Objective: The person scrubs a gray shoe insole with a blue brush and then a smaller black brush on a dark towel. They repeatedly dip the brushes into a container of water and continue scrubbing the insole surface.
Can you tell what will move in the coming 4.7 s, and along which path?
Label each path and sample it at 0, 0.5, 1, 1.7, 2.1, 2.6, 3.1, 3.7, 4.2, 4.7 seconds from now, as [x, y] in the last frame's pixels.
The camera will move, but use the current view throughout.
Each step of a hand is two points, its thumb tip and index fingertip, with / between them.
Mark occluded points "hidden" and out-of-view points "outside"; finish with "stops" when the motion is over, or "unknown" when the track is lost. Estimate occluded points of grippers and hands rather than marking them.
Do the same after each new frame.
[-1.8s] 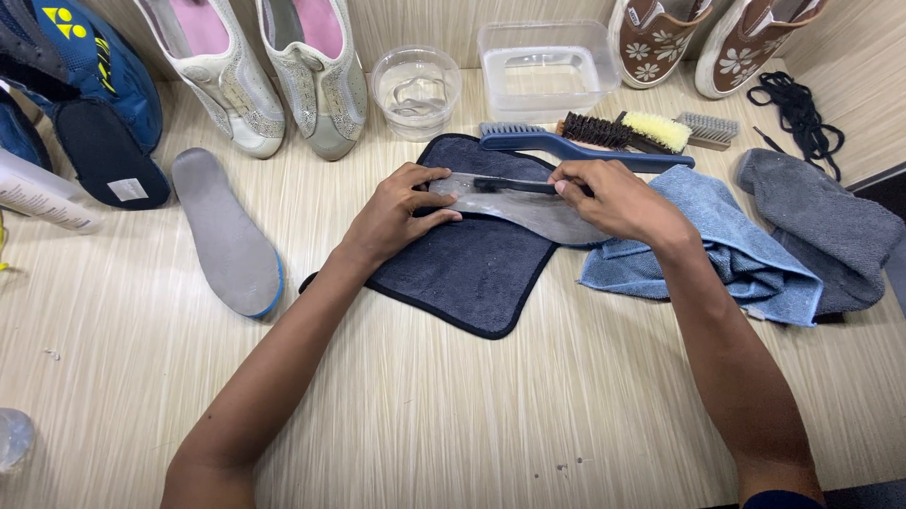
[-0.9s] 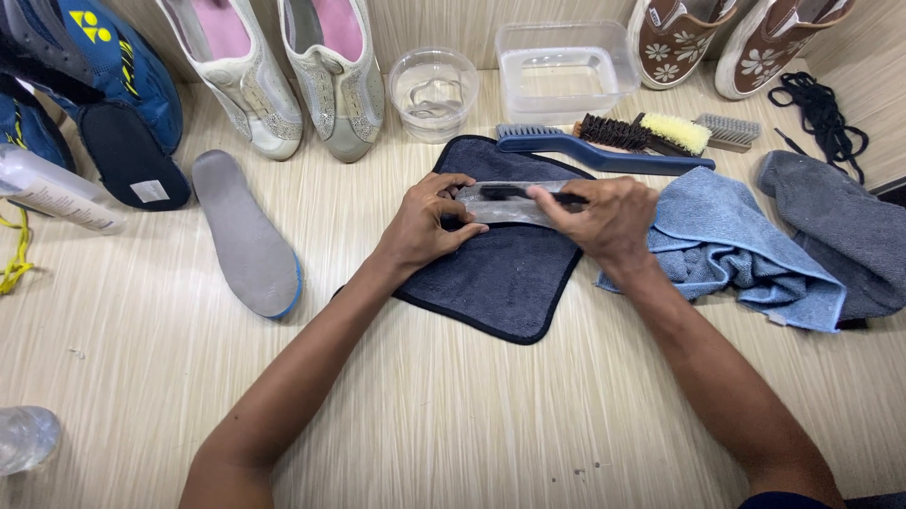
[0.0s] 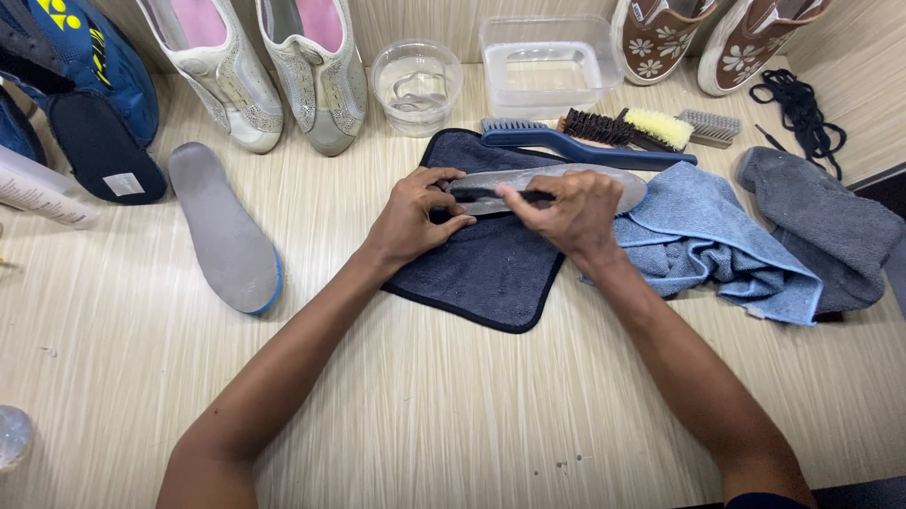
gray insole with blue underside: [544, 189] [545, 191] [542, 191] [526, 164] [526, 150] [520, 153] [527, 162] [534, 171] [533, 154] [536, 157]
small black brush: [510, 195] [516, 196] [517, 199] [506, 184] [499, 180] [508, 176] [480, 198] [497, 184] [516, 175] [527, 166]
left hand: [467, 216]/[462, 214] [468, 218]/[455, 213] [444, 183]/[453, 166] [429, 153]/[439, 150] [452, 167]/[458, 141] [442, 166]/[456, 148] [443, 165]/[462, 152] [441, 169]/[460, 160] [439, 177]/[453, 160] [446, 182]/[461, 165]
right hand: [503, 183]/[533, 208] [512, 184]/[541, 211] [518, 187]/[523, 203] [490, 170]/[511, 190] [476, 172]/[504, 187] [492, 161]/[520, 181] [441, 191]/[464, 201] [467, 174]/[492, 195] [489, 160]/[510, 184] [507, 155]/[531, 176]

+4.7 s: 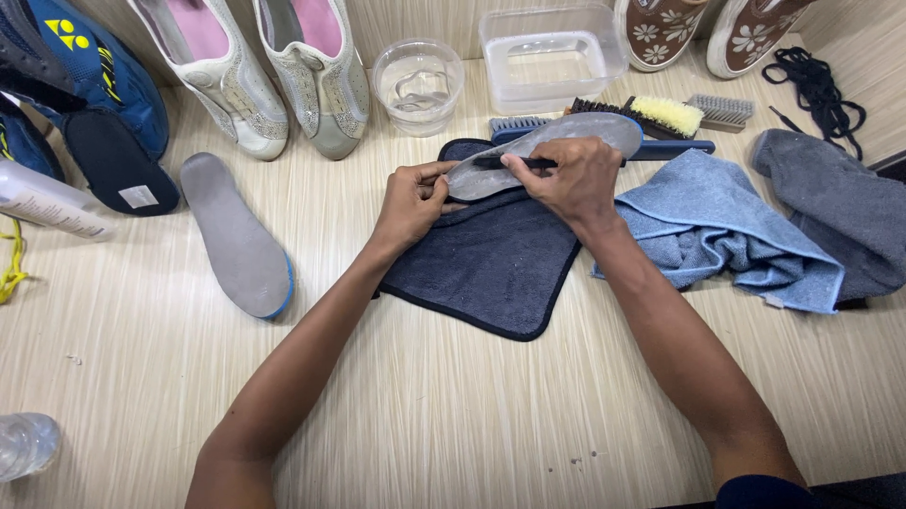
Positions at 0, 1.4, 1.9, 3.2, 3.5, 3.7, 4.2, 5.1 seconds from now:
gray insole with blue underside: [542, 153] [540, 169] stops
small black brush: [532, 163] [525, 170] [496, 177] [501, 202] [508, 204] [501, 201] [526, 198] [536, 190]
left hand: [451, 181]/[466, 163] [447, 180]/[461, 164] [448, 172]/[457, 157] [453, 172]/[459, 163] [454, 174]/[462, 162] [457, 179]/[465, 164] [460, 190]/[466, 163] [465, 194]/[468, 163]
right hand: [512, 152]/[537, 173] [505, 153]/[528, 177] [488, 171]/[480, 163] [496, 199]/[484, 202] [498, 204]/[486, 200] [488, 207]/[476, 201] [506, 204]/[495, 195] [514, 201]/[507, 190]

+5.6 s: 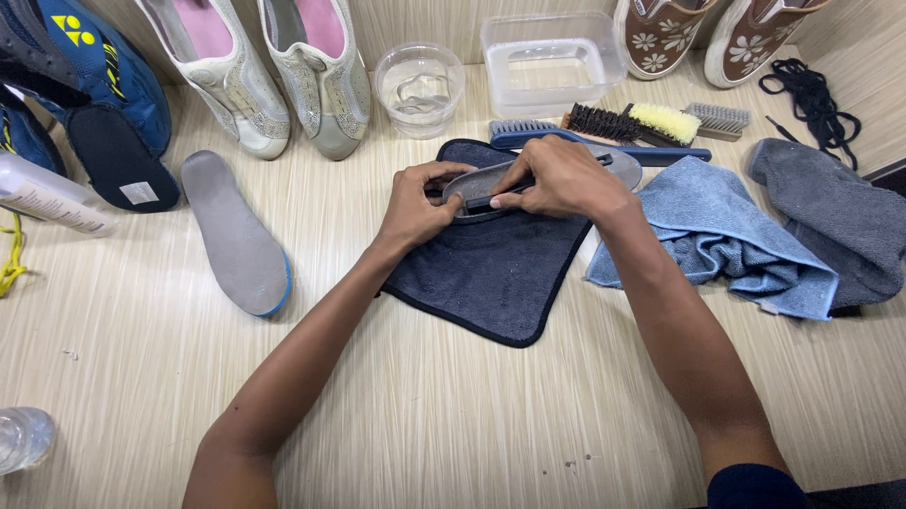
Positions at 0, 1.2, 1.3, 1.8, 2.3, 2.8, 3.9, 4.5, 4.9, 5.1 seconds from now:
gray insole with blue underside: [541, 181] [523, 174] [523, 169] [525, 173] [522, 167] [514, 164] [512, 170] stops
small black brush: [521, 189] [521, 188] [531, 182] [519, 194] [539, 181] [550, 175] [523, 156] [512, 166] [513, 164] [507, 170]
left hand: [460, 196]/[475, 168] [456, 183]/[476, 165] [455, 181]/[475, 163] [456, 183]/[474, 165] [454, 182]/[473, 163] [452, 182]/[470, 163] [446, 180]/[460, 169] stops
right hand: [496, 203]/[488, 193] [497, 205]/[491, 195] [511, 198]/[503, 190] [495, 212]/[488, 204] [516, 195]/[510, 186] [527, 188]/[522, 178] [486, 165]/[487, 161] [473, 182]/[471, 178] [478, 174]/[478, 171] [471, 183]/[469, 179]

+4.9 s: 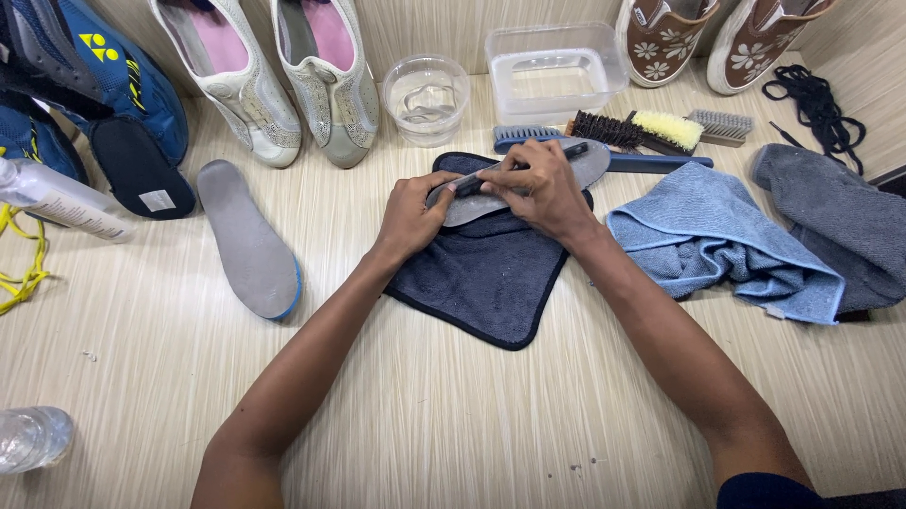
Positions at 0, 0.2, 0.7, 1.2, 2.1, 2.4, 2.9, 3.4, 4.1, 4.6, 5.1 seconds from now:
small black brush: [518, 170] [512, 175] [523, 168] [533, 161] [524, 168] [522, 173] [538, 160] [535, 161] [539, 159] [529, 163] [523, 173]
right hand: [484, 180]/[484, 177] [477, 188]/[475, 185] [484, 185]/[483, 180] [496, 171]/[494, 169] [485, 179]/[484, 181] [486, 185]/[485, 185] [502, 165]/[506, 165] [496, 165]/[497, 166] [501, 163]/[502, 163] [490, 170]/[488, 172] [486, 183]/[484, 183]

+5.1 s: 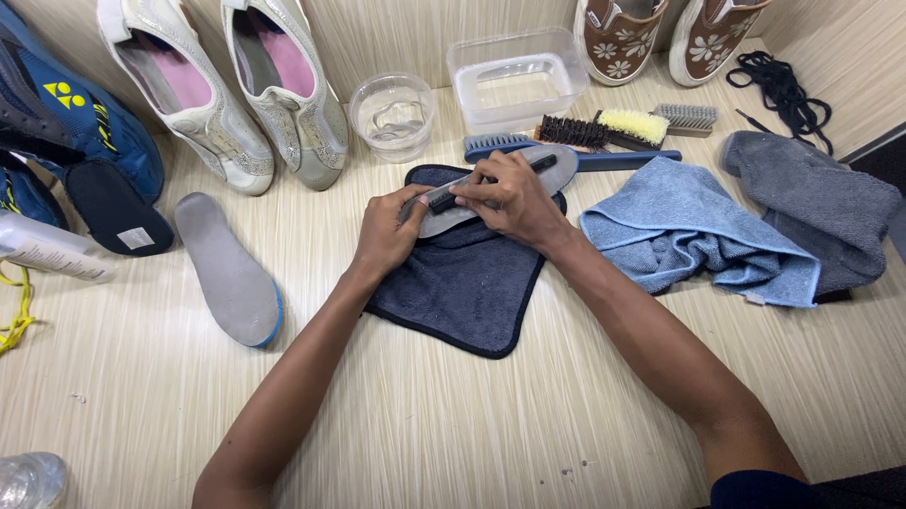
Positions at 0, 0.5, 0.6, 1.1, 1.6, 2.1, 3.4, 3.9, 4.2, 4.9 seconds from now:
right hand: [455, 196]/[454, 197] [451, 200]/[449, 200] [460, 182]/[458, 185] [450, 204]/[450, 205] [453, 196]/[451, 196] [459, 185]/[457, 183] [454, 184]/[453, 182] [441, 207]/[439, 205] [440, 206]/[437, 203] [432, 204]/[435, 201]

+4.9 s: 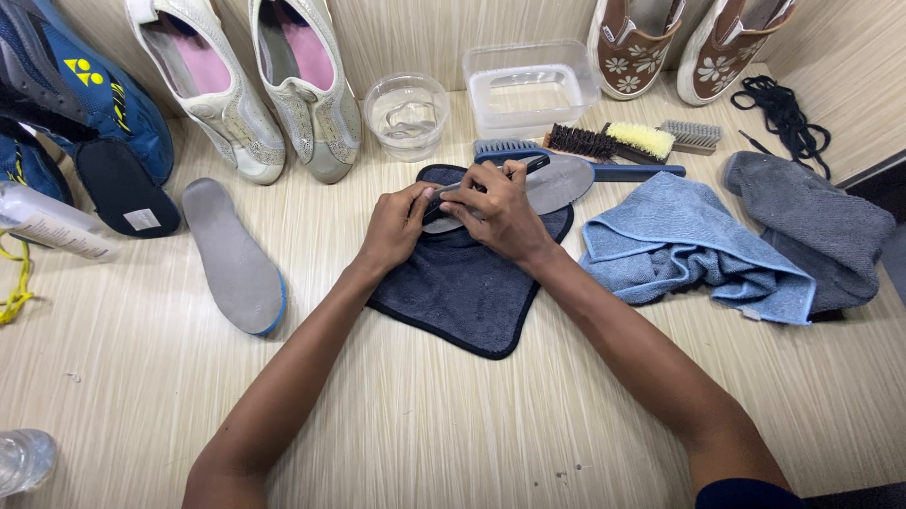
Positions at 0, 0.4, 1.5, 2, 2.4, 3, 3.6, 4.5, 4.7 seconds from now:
small black brush: [486, 187] [504, 175] [484, 195] [492, 189] [484, 195] [489, 191] [484, 221] [479, 211] [489, 202]
right hand: [442, 202]/[445, 200] [459, 186]/[474, 182] [444, 211]/[462, 216] [452, 203]/[472, 210] [448, 213]/[465, 217] [448, 206]/[448, 207] [440, 239]/[440, 228] [435, 223]/[433, 218] [443, 204]/[444, 200]

